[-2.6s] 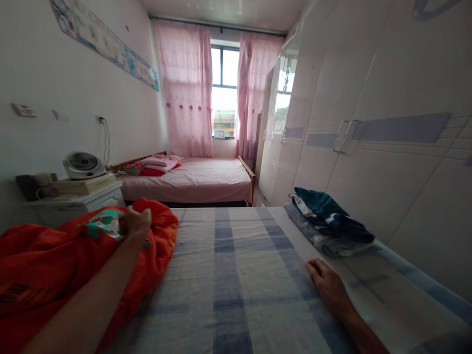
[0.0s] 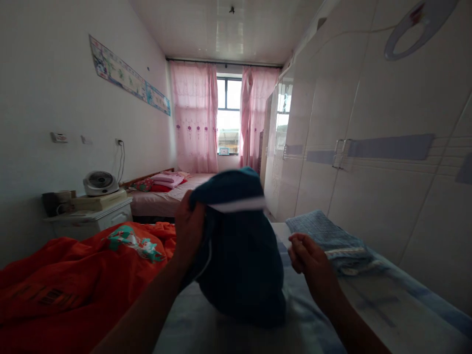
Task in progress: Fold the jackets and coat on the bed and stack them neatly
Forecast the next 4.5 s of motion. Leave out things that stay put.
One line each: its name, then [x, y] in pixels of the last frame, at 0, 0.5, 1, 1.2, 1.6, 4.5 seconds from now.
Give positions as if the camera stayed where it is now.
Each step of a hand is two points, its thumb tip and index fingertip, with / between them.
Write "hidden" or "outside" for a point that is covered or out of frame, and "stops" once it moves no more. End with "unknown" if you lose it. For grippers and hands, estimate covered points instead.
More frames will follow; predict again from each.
dark teal jacket with white stripes: [237, 246] [214, 300] [203, 290] [204, 235] [195, 297] [68, 267]
left hand: [213, 201]/[215, 207] [202, 252]/[201, 239] [214, 238]/[215, 240] [188, 190]/[193, 192] [202, 228]/[203, 223] [219, 302]/[230, 293]
right hand: [290, 237]/[288, 242] [275, 275]/[273, 280] [276, 279]/[273, 284] stops

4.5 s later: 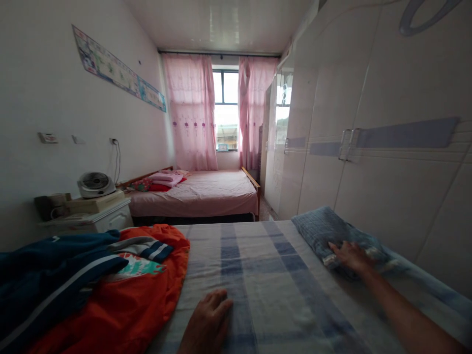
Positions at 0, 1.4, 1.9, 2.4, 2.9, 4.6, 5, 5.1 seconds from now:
light blue tweed jacket with lace trim: hidden [252, 313] [255, 318] [246, 316] [239, 324] [231, 349] hidden hidden

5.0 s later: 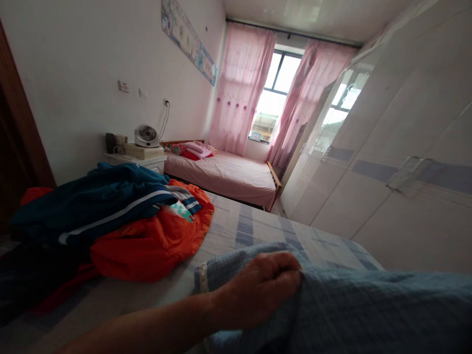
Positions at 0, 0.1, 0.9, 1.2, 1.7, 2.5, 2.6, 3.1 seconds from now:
light blue tweed jacket with lace trim: [324, 307] [316, 303] [254, 270] [259, 276] [267, 273] [263, 289] [263, 287] [258, 255]
left hand: [301, 275]/[309, 290] [287, 263]/[288, 278] [222, 297]/[227, 246] [259, 276]/[272, 254] [180, 183]/[182, 182] [229, 229]/[225, 222] [227, 228]/[225, 223] [234, 179]/[231, 176]

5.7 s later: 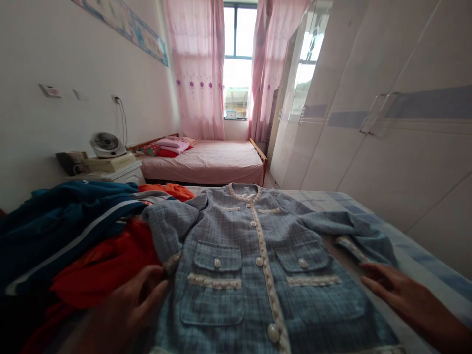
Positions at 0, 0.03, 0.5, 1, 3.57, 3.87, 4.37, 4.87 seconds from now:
light blue tweed jacket with lace trim: [258, 261] [258, 261] [254, 257] [259, 253] [255, 251] [253, 247] [258, 240] [255, 241]
right hand: [361, 275]/[356, 269] [355, 272]/[350, 265] [262, 283]/[248, 269] [278, 248]/[256, 256] [287, 262]/[283, 260] [292, 265]/[288, 246] [309, 257]/[303, 241] [397, 241]/[394, 241]

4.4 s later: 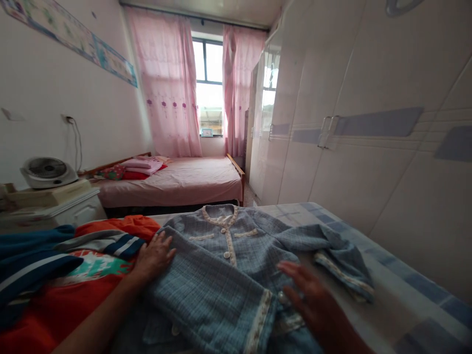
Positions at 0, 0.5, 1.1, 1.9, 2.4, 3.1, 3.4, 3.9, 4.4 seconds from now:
light blue tweed jacket with lace trim: [232, 277] [233, 273] [221, 273] [226, 269] [222, 264] [223, 265] [223, 267] [222, 262] [221, 258]
left hand: [177, 249]/[174, 238] [216, 311]/[224, 282] [192, 274]/[197, 261] [179, 303]/[185, 286] unknown
right hand: [289, 289]/[282, 268] [365, 250]/[363, 249] [244, 283]/[227, 277] [279, 224]/[271, 222] [264, 209]/[264, 211] [289, 247]/[287, 244] [296, 245]/[295, 246] [279, 221]/[273, 219] [251, 207]/[251, 202]

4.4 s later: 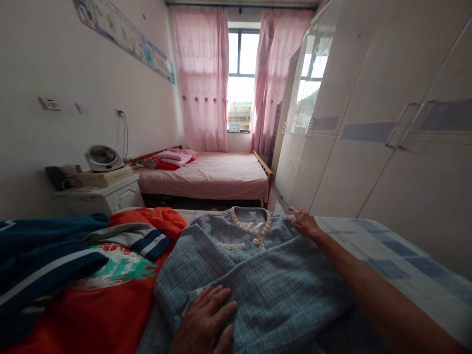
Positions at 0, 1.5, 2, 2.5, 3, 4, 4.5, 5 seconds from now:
light blue tweed jacket with lace trim: [254, 280] outside outside outside outside outside outside outside
left hand: [230, 328]/[237, 306] outside [209, 336]/[213, 290] [198, 339]/[202, 294] [183, 345]/[191, 305] outside unknown
right hand: [290, 217]/[290, 211] outside [307, 329]/[296, 288] [361, 339]/[351, 297] [384, 329]/[374, 288] outside/[274, 312] unknown

